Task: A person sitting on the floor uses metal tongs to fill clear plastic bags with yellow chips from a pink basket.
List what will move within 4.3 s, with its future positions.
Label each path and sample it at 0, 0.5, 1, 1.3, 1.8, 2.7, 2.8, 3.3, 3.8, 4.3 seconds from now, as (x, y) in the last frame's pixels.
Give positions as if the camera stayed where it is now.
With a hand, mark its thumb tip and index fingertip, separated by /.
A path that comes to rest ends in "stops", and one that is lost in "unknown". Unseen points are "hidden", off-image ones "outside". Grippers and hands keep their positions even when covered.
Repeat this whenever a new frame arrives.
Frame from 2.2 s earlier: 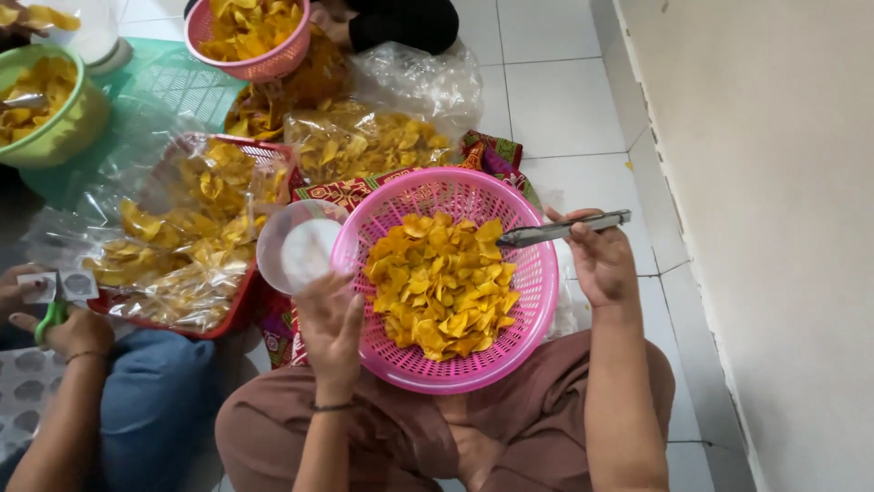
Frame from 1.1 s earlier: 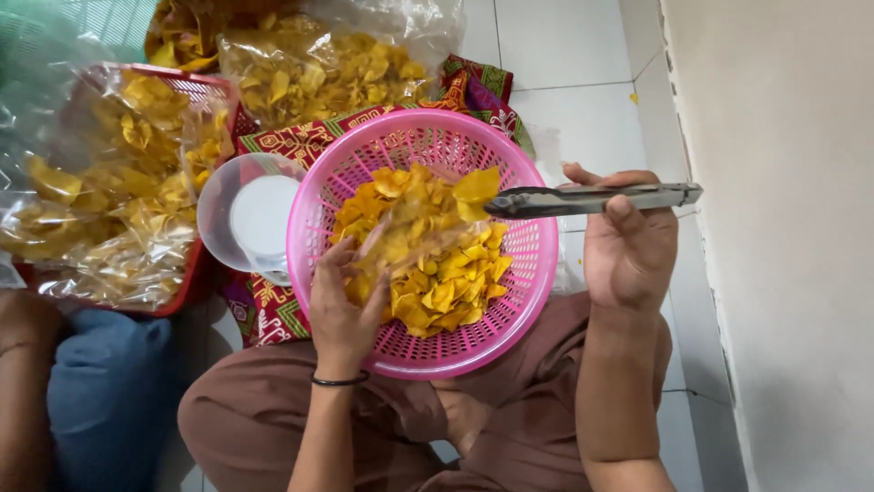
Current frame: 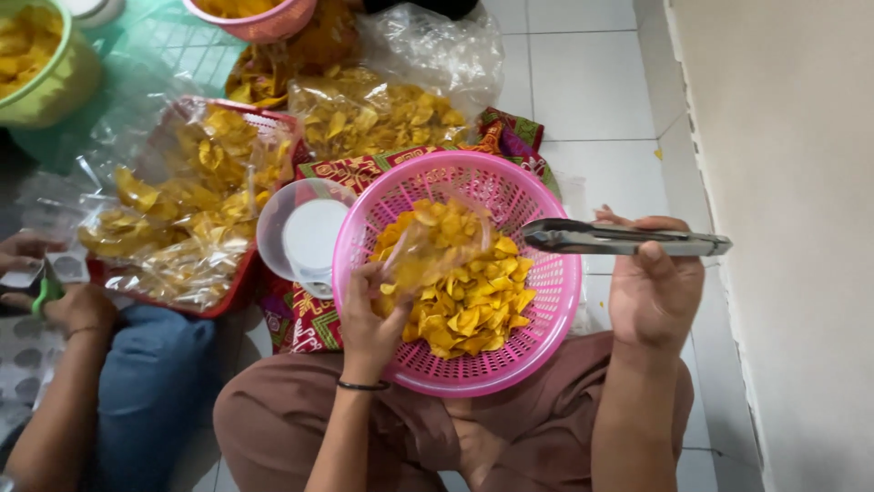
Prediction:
metal tongs: (624, 241) (527, 250) (491, 259) (492, 266) (464, 341) (478, 331) (485, 327) (506, 325) (501, 331) (512, 339)
small clear plastic bag: (429, 251) (327, 271) (359, 273) (352, 273) (327, 246) (339, 271) (339, 274) (345, 275) (346, 278) (380, 282)
yellow chip: (406, 277) (347, 305) (359, 313) (352, 314) (317, 295) (327, 317) (328, 319) (333, 317) (333, 321) (343, 325)
left hand: (416, 294)/(386, 269) (393, 314)/(355, 288) (404, 308)/(370, 288) (395, 306)/(360, 282) (353, 297)/(320, 271) (358, 313)/(321, 284) (358, 313)/(322, 284) (363, 312)/(327, 283) (364, 313)/(326, 287) (373, 321)/(339, 291)
right hand: (646, 244)/(644, 223) (511, 267)/(531, 227) (474, 283)/(487, 245) (471, 286)/(487, 253) (450, 363)/(453, 313) (463, 350)/(475, 300) (466, 341)/(479, 305) (483, 333)/(500, 312) (473, 343)/(494, 318) (492, 346)/(519, 312)

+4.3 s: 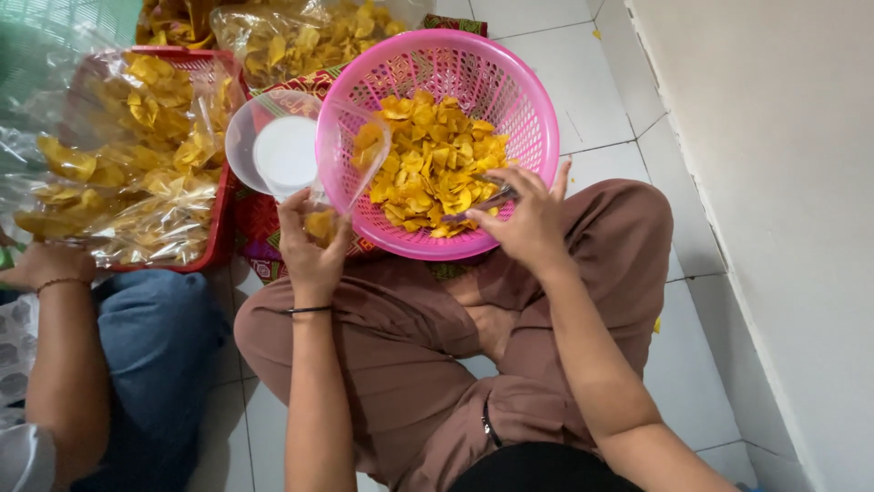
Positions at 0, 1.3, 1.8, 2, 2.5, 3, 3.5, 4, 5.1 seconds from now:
metal tongs: (486, 202) (468, 209) (484, 193) (487, 195) (497, 187) (516, 196) (515, 186) (573, 163) (589, 202)
small clear plastic bag: (347, 174) (350, 170) (353, 171) (349, 174) (346, 178) (353, 177) (351, 173) (356, 216) (426, 231)
yellow chip: (321, 224) (321, 223) (324, 227) (319, 232) (319, 231) (321, 232) (322, 231) (344, 279) (397, 286)
yellow chip: hidden hidden hidden hidden hidden hidden (478, 186) (465, 157) (457, 199)
left hand: (350, 215)/(308, 190) (349, 215)/(313, 189) (350, 217)/(315, 194) (348, 220)/(310, 195) (348, 220)/(309, 196) (349, 224)/(314, 198) (348, 222)/(314, 197) (371, 260)/(336, 246) (422, 270)/(384, 252)
right hand: (469, 214)/(487, 174) (453, 226)/(458, 198) (466, 207)/(479, 176) (478, 208)/(488, 180) (473, 201)/(488, 175) (502, 218)/(505, 183) (493, 203)/(501, 179) (574, 167)/(590, 152) (572, 210)/(597, 188)

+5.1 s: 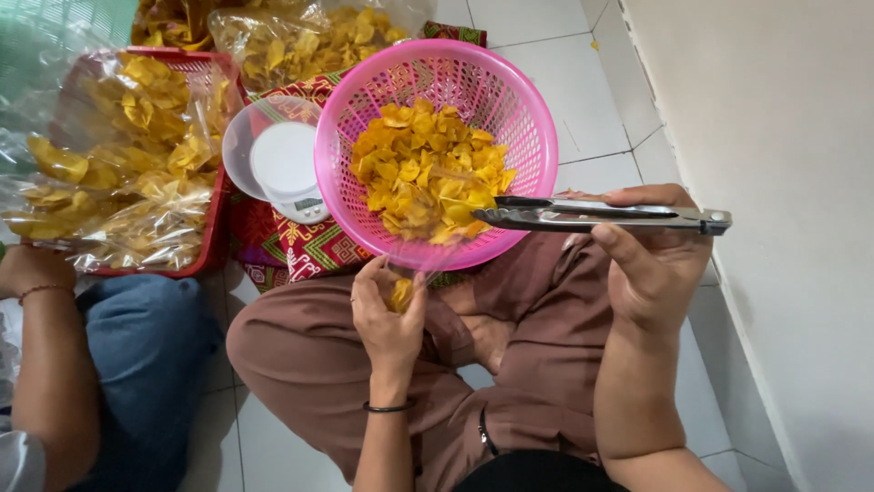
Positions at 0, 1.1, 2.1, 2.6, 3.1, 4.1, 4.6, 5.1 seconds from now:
metal tongs: (601, 216) (611, 173) (477, 192) (478, 194) (491, 201) (486, 195) (499, 179) (520, 166)
small clear plastic bag: (430, 239) (422, 214) (228, 180) (228, 176) (234, 167) (349, 183) (309, 193) (288, 183)
left hand: (425, 278)/(388, 259) (411, 271)/(371, 241) (313, 214)/(287, 196) (330, 211)/(287, 180) (353, 206)/(308, 172) (376, 214)/(338, 201) (359, 203)/(333, 192) (355, 206)/(334, 194)
right hand: (585, 224)/(610, 203) (622, 184)/(642, 153) (460, 222)/(464, 176) (462, 226)/(467, 181) (478, 234)/(473, 186) (464, 222)/(471, 170) (478, 199)/(495, 167) (492, 179)/(520, 152)

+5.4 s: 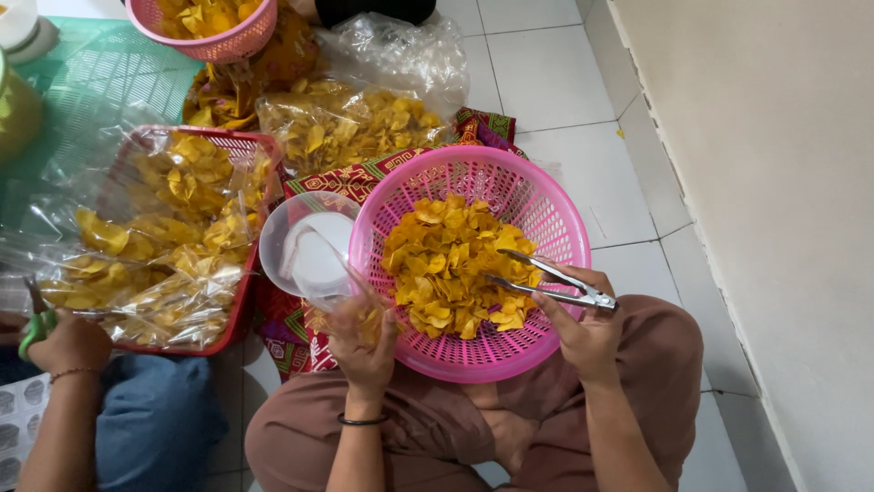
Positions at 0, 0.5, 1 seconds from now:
metal tongs: (553, 282) (507, 300) (506, 300)
right hand: (526, 295)/(555, 270) (488, 322)/(507, 273) (491, 326)/(505, 281)

